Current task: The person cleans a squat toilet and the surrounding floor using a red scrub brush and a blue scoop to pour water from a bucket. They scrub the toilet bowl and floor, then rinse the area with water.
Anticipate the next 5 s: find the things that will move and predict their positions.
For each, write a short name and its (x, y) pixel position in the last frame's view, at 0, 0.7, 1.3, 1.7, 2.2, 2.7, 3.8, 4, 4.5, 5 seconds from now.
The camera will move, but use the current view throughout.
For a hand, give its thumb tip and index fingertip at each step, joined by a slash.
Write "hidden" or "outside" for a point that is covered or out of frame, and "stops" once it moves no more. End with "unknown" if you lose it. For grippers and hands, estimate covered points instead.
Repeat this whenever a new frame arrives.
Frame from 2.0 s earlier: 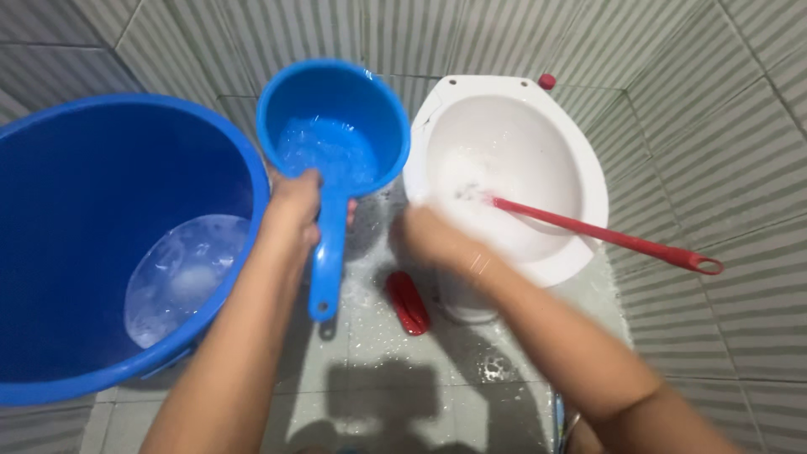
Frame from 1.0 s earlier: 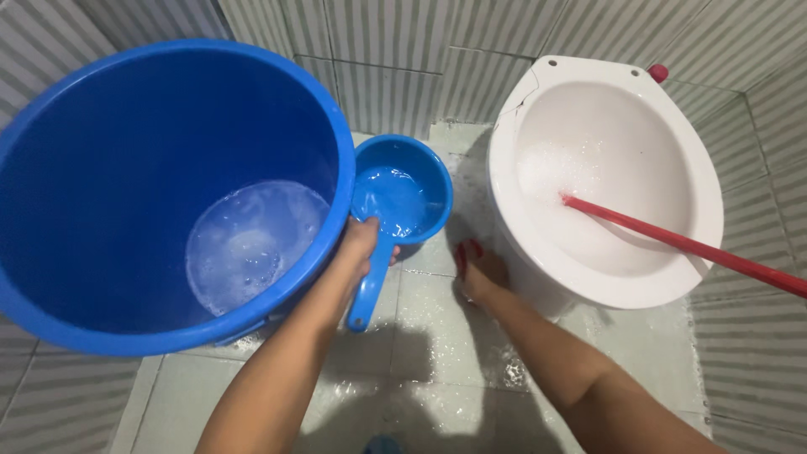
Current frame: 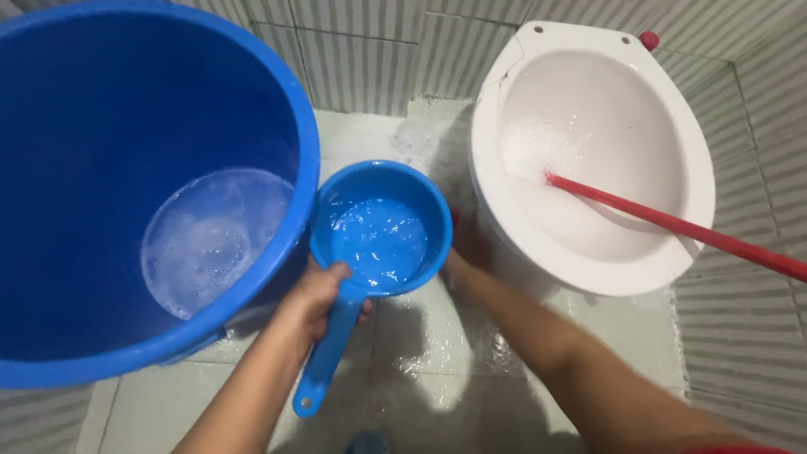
blue water scoop with handle: (377, 240) (390, 212) (384, 114) (377, 121) (372, 125) (383, 143) (385, 137) (403, 157) (402, 217) (397, 300)
red hand scrub brush: (457, 220) (454, 232) (370, 318) (442, 171) (451, 124) (473, 162) (441, 193) (421, 262) (440, 250) (468, 249)
left hand: (353, 270)/(344, 249) (380, 251)/(357, 187) (374, 153)/(385, 157) (365, 159)/(381, 163) (362, 159)/(379, 165) (369, 171)/(378, 178) (370, 168)/(367, 157) (384, 188)/(342, 133) (388, 243)/(352, 189) (377, 327)/(327, 289)
right hand: (432, 245)/(425, 242) (431, 253)/(454, 231) (380, 298)/(378, 283) (435, 165)/(409, 162) (413, 130)/(401, 136) (463, 168)/(459, 166) (432, 198)/(435, 197) (425, 287)/(409, 258) (436, 270)/(426, 256) (458, 246)/(472, 240)

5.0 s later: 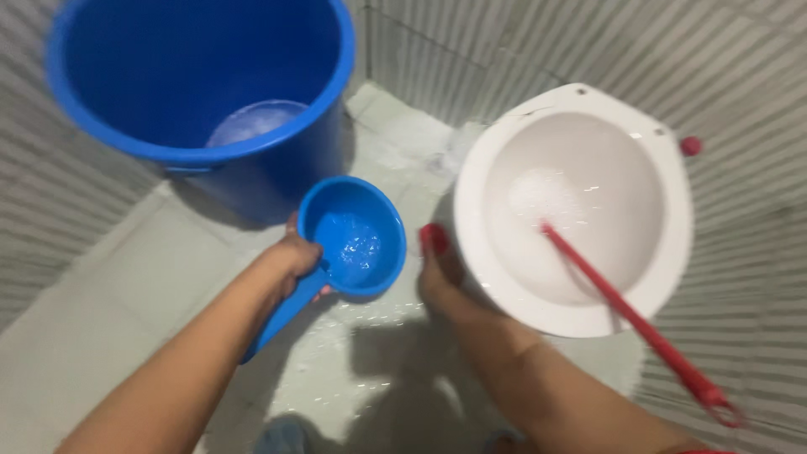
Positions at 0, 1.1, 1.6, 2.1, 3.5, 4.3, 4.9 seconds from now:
blue water scoop with handle: (348, 243) (22, 344) outside outside outside (54, 328) (120, 313)
red hand scrub brush: (434, 242) (288, 280) (194, 356) outside (168, 405) (398, 256) (390, 285)
left hand: (320, 252)/(299, 209) outside outside outside outside (51, 367)/(23, 351) (118, 353)/(102, 338)
right hand: (425, 234)/(445, 241) (288, 279)/(286, 257) (224, 336)/(212, 315) (125, 452)/(117, 426) (170, 413)/(176, 377) (378, 270)/(389, 247) (386, 307)/(375, 278)

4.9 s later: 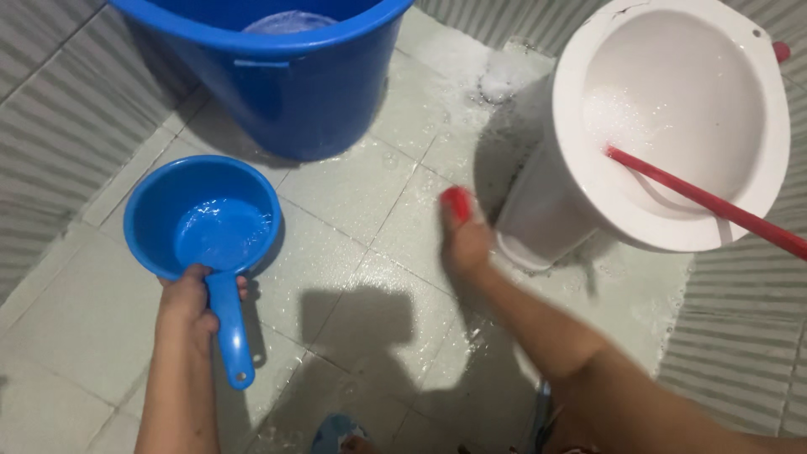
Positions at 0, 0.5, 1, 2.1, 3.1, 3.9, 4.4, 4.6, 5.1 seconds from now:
blue water scoop with handle: (204, 230) (285, 200) (326, 203) (359, 198) (364, 201) (377, 205) (375, 208) (384, 208) (389, 209)
red hand scrub brush: (456, 208) (605, 295) (571, 299) (563, 289) (537, 235) (546, 177) (557, 195) (555, 262) (555, 261)
left hand: (209, 266)/(187, 255) (286, 233)/(272, 220) (320, 235)/(307, 224) (347, 227)/(335, 207) (349, 230)/(343, 214) (363, 233)/(351, 216) (361, 236)/(348, 219) (370, 236)/(361, 220) (372, 237)/(358, 221)
right hand: (452, 230)/(441, 202) (579, 304)/(606, 281) (584, 291)/(579, 270) (563, 282)/(552, 274) (539, 265)/(526, 244) (543, 203)/(533, 184) (564, 216)/(543, 196) (540, 274)/(544, 254) (558, 245)/(594, 243)

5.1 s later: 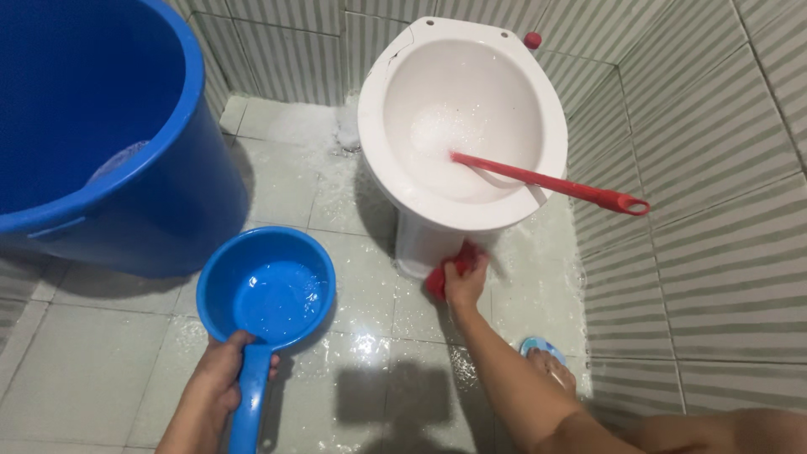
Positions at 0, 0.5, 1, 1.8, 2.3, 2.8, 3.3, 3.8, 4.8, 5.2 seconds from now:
blue water scoop with handle: (266, 298) (278, 295) (276, 284) (297, 277) (292, 288) (282, 289) (281, 294) (285, 292) (272, 292) (268, 288)
red hand scrub brush: (451, 272) (465, 269) (470, 268) (436, 239) (463, 284) (437, 233) (444, 263) (433, 261) (426, 238) (440, 273)
left hand: (253, 336)/(240, 322) (267, 333)/(256, 324) (261, 322)/(254, 315) (282, 312)/(272, 305) (278, 326)/(269, 316) (272, 326)/(276, 321) (269, 332)/(260, 320) (273, 330)/(262, 319) (259, 333)/(256, 324) (257, 332)/(253, 322)
right hand: (447, 258)/(477, 242) (467, 258)/(481, 231) (470, 261)/(479, 241) (442, 229)/(487, 215) (452, 281)/(492, 271) (452, 253)/(446, 245) (429, 283)/(436, 290) (420, 275)/(419, 272) (404, 249)/(418, 262) (410, 289)/(422, 302)

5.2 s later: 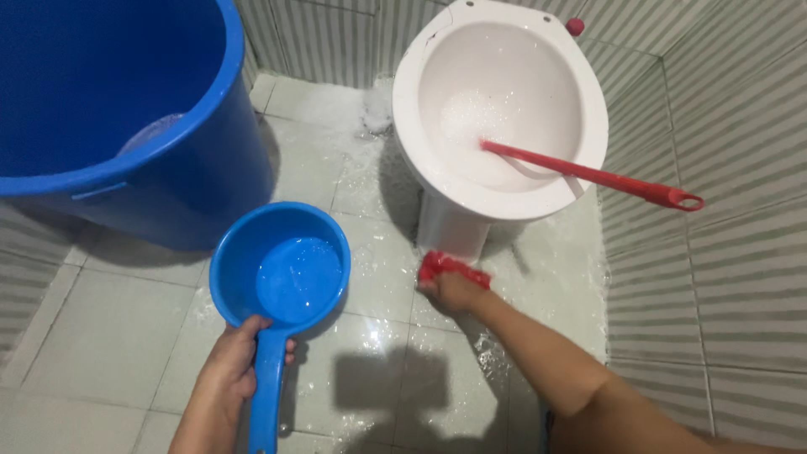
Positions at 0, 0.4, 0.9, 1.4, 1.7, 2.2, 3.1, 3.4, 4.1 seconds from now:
blue water scoop with handle: (280, 277) (283, 276) (272, 282) (280, 279) (279, 281) (280, 288) (263, 291) (269, 285) (254, 300)
red hand scrub brush: (451, 270) (436, 260) (450, 270) (458, 266) (457, 217) (440, 206) (446, 229) (448, 259) (458, 260)
left hand: (268, 320)/(264, 310) (271, 321)/(270, 313) (262, 328)/(257, 320) (269, 322)/(269, 314) (268, 325)/(267, 320) (269, 331)/(271, 327) (253, 335)/(254, 329) (259, 329)/(261, 323) (237, 335)/(207, 314)
right hand: (421, 285)/(431, 298) (406, 276)/(414, 287) (425, 289)/(433, 301) (432, 284)/(446, 294) (448, 231)/(450, 230) (423, 220)/(431, 210) (436, 247)/(435, 247) (423, 281)/(442, 293) (432, 270)/(444, 281)

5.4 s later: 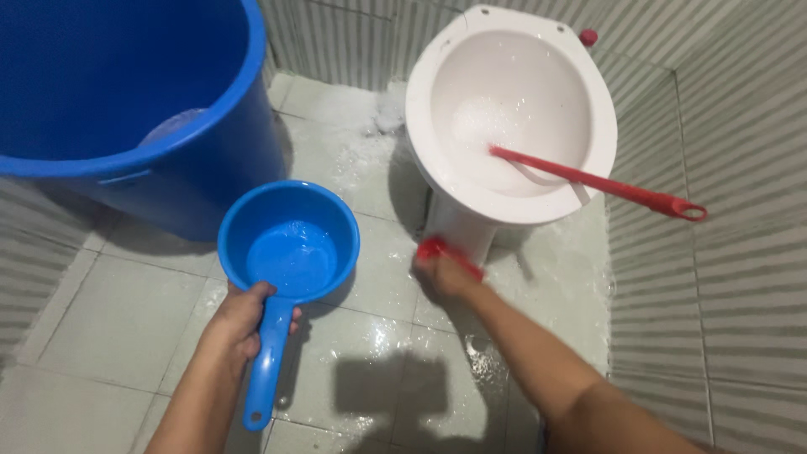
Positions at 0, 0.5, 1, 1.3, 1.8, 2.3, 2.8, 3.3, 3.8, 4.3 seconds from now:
blue water scoop with handle: (288, 252) (220, 282) outside outside (156, 180) (209, 167) (28, 49) (255, 205) (370, 259) (322, 313)
red hand scrub brush: (445, 257) (438, 290) (438, 290) (438, 290) (438, 290) (438, 290) (438, 290) (438, 290) (438, 290) (432, 309)
large blue bucket: (141, 113) (141, 113) (104, 76) (146, 136) (64, 164) outside (54, 140) stops
left hand: (276, 290)/(260, 269) (192, 318)/(154, 284) outside outside (203, 203)/(166, 142) (185, 176)/(191, 173) (5, 89)/(46, 114) (180, 241)/(178, 213) (329, 271)/(321, 240) (297, 338)/(289, 318)
right hand: (421, 261)/(426, 274) (362, 208)/(380, 203) (195, 109)/(201, 111) (264, 197)/(266, 198) (263, 256)/(267, 241) (248, 214)/(250, 205) (266, 183)/(279, 161) (401, 249)/(398, 249) (439, 253)/(441, 255) (434, 324)/(443, 288)

